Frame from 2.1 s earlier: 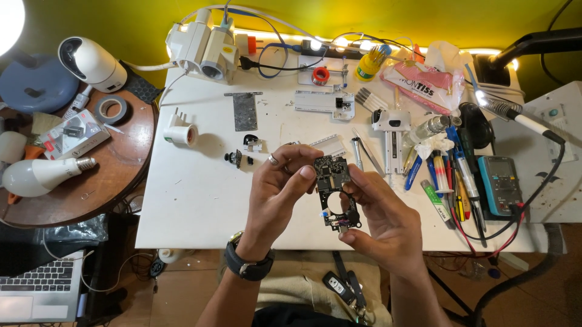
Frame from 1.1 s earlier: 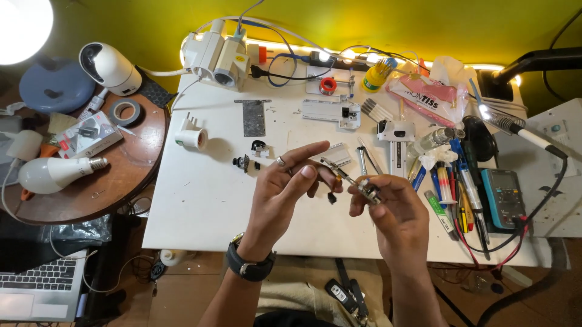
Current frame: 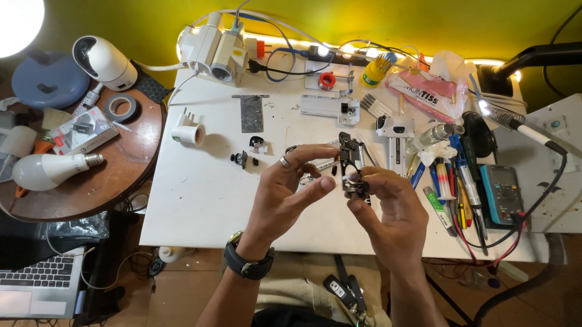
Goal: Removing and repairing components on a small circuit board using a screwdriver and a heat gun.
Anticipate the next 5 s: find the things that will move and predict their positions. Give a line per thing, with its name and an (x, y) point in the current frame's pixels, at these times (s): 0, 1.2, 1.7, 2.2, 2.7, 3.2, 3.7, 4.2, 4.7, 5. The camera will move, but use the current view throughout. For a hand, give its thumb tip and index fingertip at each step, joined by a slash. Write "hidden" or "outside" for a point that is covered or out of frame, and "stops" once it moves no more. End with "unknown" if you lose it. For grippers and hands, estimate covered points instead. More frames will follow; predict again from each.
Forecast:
small black circuit board: (351, 165) (358, 166) (361, 173) (368, 179) (364, 178) (366, 177) (369, 178) (368, 177) (352, 162) (346, 157)
left hand: (331, 181)/(333, 156) (337, 188)/(337, 173) (327, 192)/(326, 188) (326, 199)/(323, 195) (327, 201)/(323, 196) (326, 196)/(325, 192) (327, 197)/(326, 192) (328, 194)/(327, 189) (330, 188)/(330, 178) (331, 187)/(328, 174)
right hand: (355, 202)/(368, 181) (350, 200)/(367, 183) (361, 216)/(379, 194) (361, 221)/(383, 205) (361, 217)/(379, 199) (363, 219)/(383, 202) (363, 219)/(388, 207) (363, 219)/(394, 201) (349, 198)/(364, 183) (346, 192)/(358, 176)

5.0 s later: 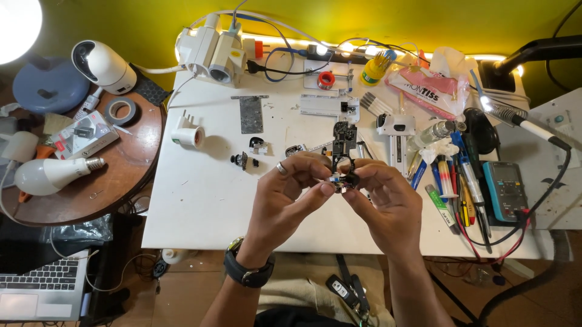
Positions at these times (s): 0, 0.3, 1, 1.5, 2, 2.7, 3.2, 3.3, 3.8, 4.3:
small black circuit board: (344, 157) (346, 157) (343, 161) (316, 163) (315, 162) (315, 162) (315, 162) (313, 163) (306, 171) (299, 168)
clear glass spray bottle: (433, 133) (433, 133) (433, 133) (433, 133) (433, 133) (433, 133) (433, 133) (433, 133) (433, 133) (450, 138)
left hand: (328, 187)/(325, 174) (327, 187)/(324, 170) (326, 183)/(323, 163) (306, 179)/(303, 163) (304, 178)/(304, 162) (304, 178)/(303, 161) (305, 178)/(303, 159) (306, 179)/(301, 158) (296, 174)/(305, 167) (283, 172)/(293, 168)
right hand: (345, 192)/(357, 175) (347, 193)/(360, 175) (346, 195)/(358, 176) (320, 185)/(329, 169) (319, 186)/(326, 169) (319, 186)/(325, 168) (320, 186)/(326, 168) (322, 184)/(326, 167) (337, 186)/(343, 166) (437, 131)/(451, 125)

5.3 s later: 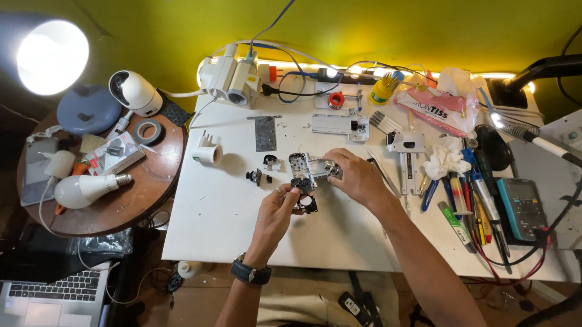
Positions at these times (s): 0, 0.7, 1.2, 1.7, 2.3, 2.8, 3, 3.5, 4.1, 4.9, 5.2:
small black circuit board: (304, 194) (280, 197) (256, 194) (235, 193) (234, 188) (258, 192) (301, 184) (334, 192) (338, 194) (332, 185) (346, 189)
clear glass spray bottle: (322, 169) (302, 174) (285, 172) (295, 169) (286, 173) (322, 169) (361, 178) (430, 197) (440, 197) (394, 215) (393, 227)
shiny metal bottle cap: (336, 170) (315, 177) (295, 174) (304, 169) (295, 173) (319, 161) (363, 157) (448, 179) (456, 177) (450, 182) (450, 182)
white plastic camera housing with rails: (310, 166) (289, 171) (272, 170) (279, 170) (271, 174) (275, 176) stops
left hand: (296, 188)/(305, 187) (271, 192)/(280, 191) (247, 189)/(257, 187) (224, 190)/(236, 187) (224, 187)/(234, 184) (248, 186)/(260, 182) (287, 183)/(300, 177) (325, 191)/(335, 186) (328, 194)/(336, 188) (321, 186)/(327, 176) (333, 193)/(340, 176)
right hand: (331, 179)/(326, 161) (310, 187)/(307, 166) (292, 187)/(287, 165) (299, 183)/(296, 160) (288, 186)/(286, 163) (307, 173)/(315, 147) (351, 172)/(366, 152) (436, 177)/(431, 172) (474, 168)/(455, 174) (394, 203)/(409, 182) (396, 213)/(416, 186)

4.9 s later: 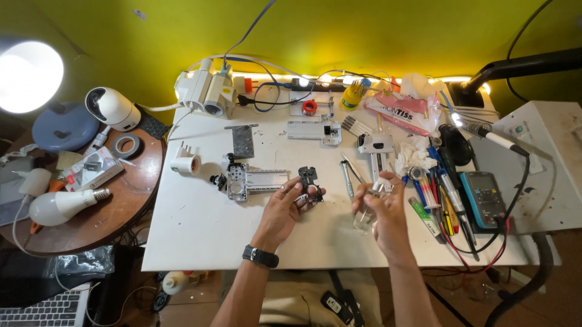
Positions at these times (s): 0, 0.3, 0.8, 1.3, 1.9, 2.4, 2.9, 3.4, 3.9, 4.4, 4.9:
small black circuit board: (309, 184) (321, 186) (347, 200) (352, 202) (350, 200) (335, 190) (331, 183) (340, 184) (349, 202) (351, 213) (351, 212)
clear glass spray bottle: (369, 209) (368, 220) (382, 237) (373, 232) (369, 227) (376, 229) (411, 239) (377, 236) (382, 230) (380, 225) (378, 226)
left hand: (299, 185)/(305, 176) (309, 190)/(315, 174) (332, 207)/(340, 183) (349, 224)/(346, 188) (344, 221)/(349, 193) (321, 200)/(324, 176) (317, 191)/(323, 173) (320, 193)/(327, 172) (327, 209)/(341, 187) (333, 215)/(348, 193) (333, 214)/(346, 193)
right hand: (367, 197)/(379, 176) (367, 205)/(384, 179) (365, 221)/(383, 188) (361, 208)/(360, 184) (361, 203)/(357, 185) (377, 216)/(398, 185) (428, 229)/(422, 193) (373, 232)/(398, 191) (378, 230)/(383, 200) (381, 221)/(379, 196) (378, 222)/(375, 202)

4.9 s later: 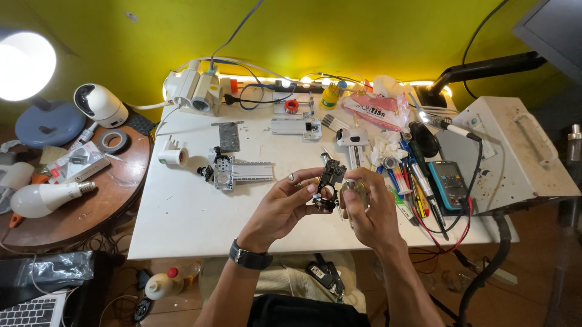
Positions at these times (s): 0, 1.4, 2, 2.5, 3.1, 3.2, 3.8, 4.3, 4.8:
small black circuit board: (329, 185) (332, 188) (332, 183) (331, 181) (329, 176) (329, 171) (328, 162) stops
left hand: (313, 187)/(325, 169) (321, 192)/(327, 175) (319, 187)/(326, 171) (316, 185)/(323, 170) (316, 181)/(322, 164) (315, 177)/(319, 161) (319, 172)/(316, 158) (320, 171)/(316, 158) (324, 171)/(319, 158)
right hand: (353, 193)/(350, 175) (353, 190)/(354, 172) (355, 190)/(356, 173) (354, 189)/(358, 168) (355, 190)/(360, 168) (352, 191)/(358, 169) (344, 193)/(349, 176) (343, 194)/(345, 179) (340, 195)/(343, 182)

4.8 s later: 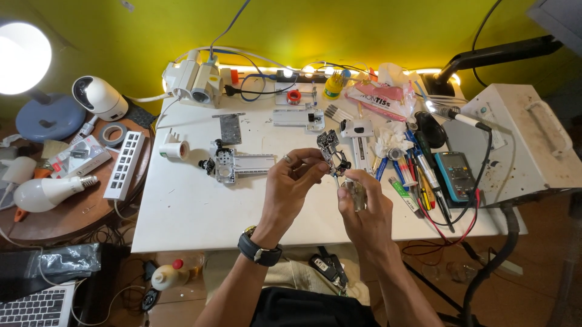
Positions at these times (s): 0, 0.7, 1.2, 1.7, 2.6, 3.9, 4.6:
small black circuit board: (333, 153) (333, 158) (332, 156) (328, 152) (316, 160) (313, 173) (303, 173)
clear glass spray bottle: (354, 193) (364, 185) (365, 186) (364, 191) (375, 160) (351, 138) (351, 138)
left hand: (327, 166)/(322, 153) (328, 171)/(324, 156) (326, 168)/(322, 155) (317, 163)/(315, 149) (302, 168)/(303, 154) (299, 176)/(303, 163) (287, 178)/(294, 162)
right hand: (344, 191)/(347, 177) (357, 182)/(359, 166) (354, 184)/(360, 166) (354, 188)/(363, 171) (370, 150)/(386, 141) (385, 142)/(397, 128) (407, 152)/(410, 145)

